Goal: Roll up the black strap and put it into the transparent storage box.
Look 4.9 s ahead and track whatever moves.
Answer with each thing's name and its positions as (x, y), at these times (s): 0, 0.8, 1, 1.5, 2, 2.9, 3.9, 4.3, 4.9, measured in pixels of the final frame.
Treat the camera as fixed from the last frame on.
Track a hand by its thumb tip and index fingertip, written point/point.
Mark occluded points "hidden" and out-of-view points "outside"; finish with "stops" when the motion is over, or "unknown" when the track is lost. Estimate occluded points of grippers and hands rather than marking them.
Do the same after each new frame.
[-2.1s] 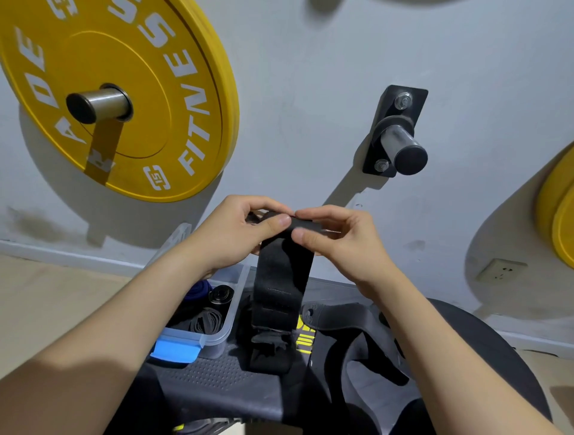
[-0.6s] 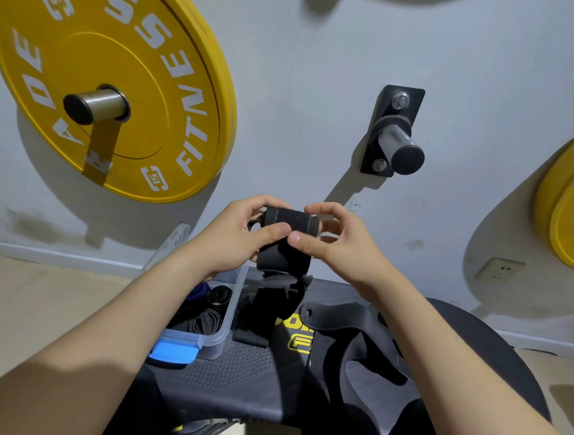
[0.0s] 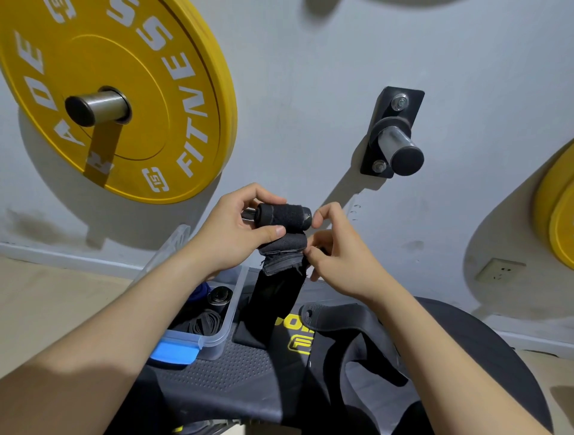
black strap with white logo: (283, 242) (286, 246) (288, 246) (292, 249) (289, 252) (284, 225) (288, 226) (281, 226) (311, 242)
left hand: (281, 230)/(283, 206) (287, 218)/(290, 207) (285, 218)/(290, 202) (293, 231)/(291, 207) (302, 236)/(293, 219) (294, 201)/(298, 186) (283, 195)/(274, 179) (264, 200)/(269, 181) (285, 247)/(298, 242)
right hand: (315, 247)/(318, 228) (285, 240)/(306, 240) (297, 234)/(315, 228) (314, 222)/(303, 233) (300, 220)/(301, 220) (306, 203)/(304, 191) (294, 219)/(291, 235) (309, 240)/(311, 255) (323, 208)/(318, 205)

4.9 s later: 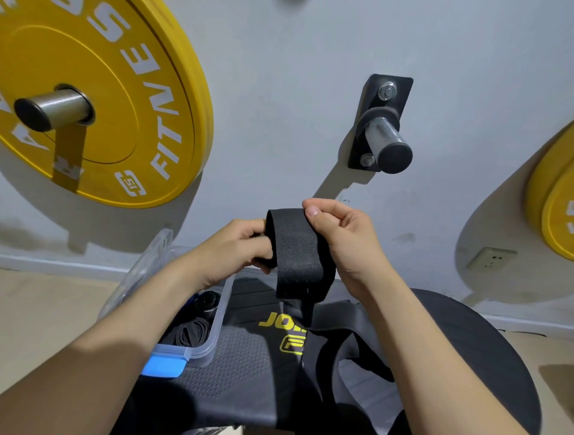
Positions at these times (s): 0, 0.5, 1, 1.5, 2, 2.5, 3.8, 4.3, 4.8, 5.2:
black strap with white logo: (296, 248) (295, 231) (268, 234) (256, 213) (268, 213) (271, 213) (279, 224) (282, 237) (255, 236) (230, 241)
left hand: (268, 254)/(283, 247) (271, 265)/(282, 227) (262, 230)/(260, 204) (285, 227)/(263, 197) (272, 213)/(263, 194) (287, 202)/(259, 203) (253, 228)/(269, 210) (270, 251)/(271, 212) (264, 221)/(259, 228) (236, 254)/(231, 214)
right hand: (307, 211)/(302, 210) (326, 206)/(317, 190) (295, 238)/(271, 209) (281, 215)/(271, 196) (305, 209)/(303, 214) (267, 229)/(296, 229) (302, 229)/(289, 206) (295, 219)/(295, 236) (264, 230)/(258, 218) (245, 227)/(244, 231)

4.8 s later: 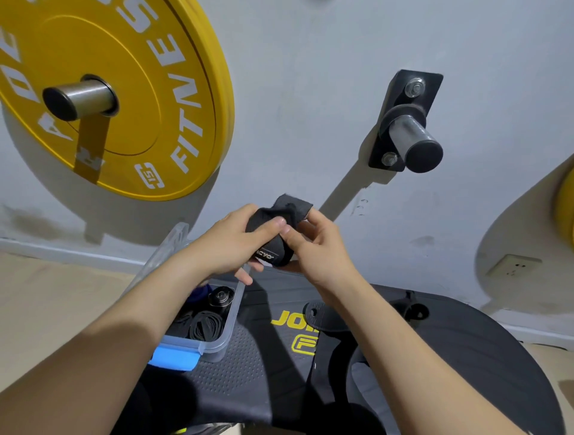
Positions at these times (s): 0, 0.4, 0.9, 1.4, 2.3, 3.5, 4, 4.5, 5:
black strap with white logo: (276, 231) (252, 236) (222, 249) (217, 258) (218, 278) (233, 274) stops
black contoured strap with eyelet: (330, 325) (330, 325) (330, 325) (330, 325) (330, 325) (368, 317) (354, 324) (385, 327) (399, 277)
left hand: (286, 217)/(278, 224) (256, 249)/(251, 209) (219, 241)/(216, 206) (210, 333)/(217, 288) (209, 319)/(217, 291) (348, 366)/(343, 360) (346, 292)/(347, 302) (381, 315)/(355, 312) (399, 250)/(359, 266)
right hand: (284, 226)/(278, 214) (265, 223)/(264, 227) (214, 228)/(200, 246) (217, 272)/(220, 239) (240, 281)/(233, 284) (406, 287)/(400, 289) (360, 338)/(348, 331) (417, 330)/(410, 336) (432, 272)/(410, 241)

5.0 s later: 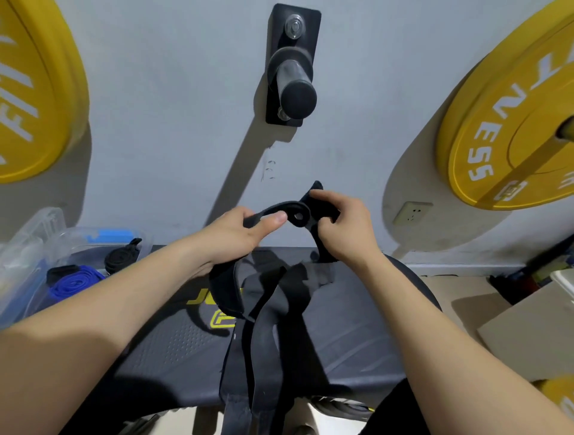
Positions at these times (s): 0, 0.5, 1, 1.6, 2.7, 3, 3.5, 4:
black contoured strap with eyelet: (269, 229) (247, 220) (232, 226) (210, 208) (218, 205) (217, 213) (226, 210) (228, 214)
left hand: (285, 204)/(261, 229) (255, 215)/(261, 221) (235, 183)/(248, 204) (223, 186)/(221, 204) (222, 198)/(229, 215) (226, 201)/(238, 203) (237, 196)/(231, 211) (238, 214)/(237, 227)
right hand: (330, 224)/(310, 196) (295, 205)/(284, 184) (240, 216)/(224, 197) (276, 206)/(281, 222) (237, 205)/(241, 192) (236, 205)/(241, 206) (244, 202)/(249, 191) (259, 193)/(253, 193)

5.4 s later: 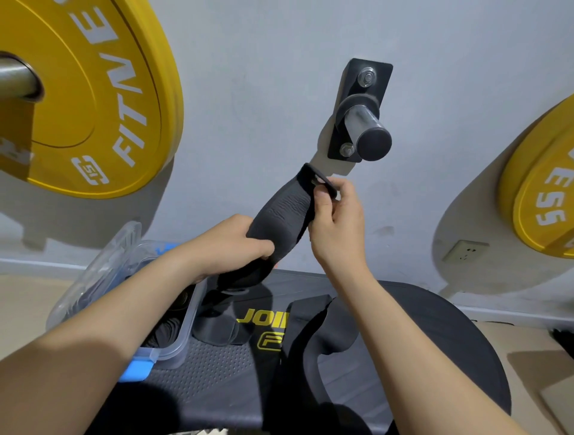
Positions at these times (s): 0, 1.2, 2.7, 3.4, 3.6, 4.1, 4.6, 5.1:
black contoured strap with eyelet: (278, 229) (254, 251) (257, 246) (272, 240) (269, 238) (264, 237) (266, 237) (262, 227)
left hand: (266, 252)/(269, 259) (264, 201)/(273, 193) (264, 205)/(270, 197) (273, 210)/(273, 199) (269, 201)/(278, 197) (266, 205)/(271, 196) (263, 197)/(269, 195) (256, 190)/(258, 199)
right hand: (321, 188)/(317, 188) (284, 200)/(277, 195) (280, 207)/(285, 205) (286, 204)/(286, 202) (286, 202)/(287, 195) (284, 202)/(282, 199) (283, 198)/(276, 197) (273, 200)/(287, 177)

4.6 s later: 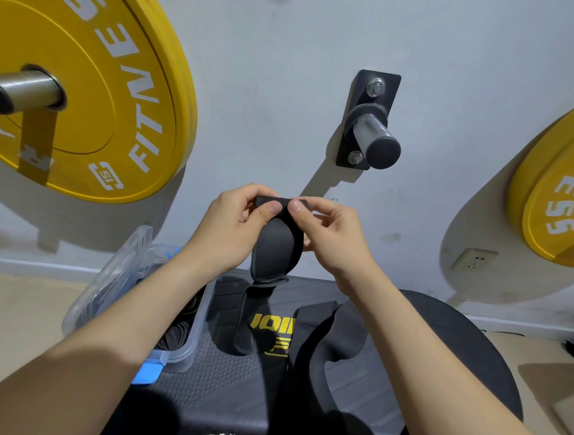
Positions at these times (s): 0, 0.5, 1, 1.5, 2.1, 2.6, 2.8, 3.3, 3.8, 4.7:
black contoured strap with eyelet: (276, 242) (272, 233) (277, 231) (278, 233) (282, 235) (284, 231) (282, 228) (288, 231) (285, 234) (289, 245)
left hand: (273, 203)/(280, 202) (267, 196)/(269, 206) (272, 190)/(277, 198) (279, 200)/(284, 199) (275, 188)/(280, 200) (274, 188)/(280, 207) (268, 194)/(271, 203) (280, 209)/(284, 198) (277, 216)/(280, 198) (290, 205)/(293, 216)
right hand: (293, 204)/(287, 204) (283, 206)/(297, 184) (290, 194)/(301, 190) (292, 196)/(290, 197) (289, 207)/(283, 197) (294, 204)/(286, 193) (282, 233)/(295, 185) (298, 217)/(305, 209) (293, 207)/(287, 199) (289, 218)/(297, 211)

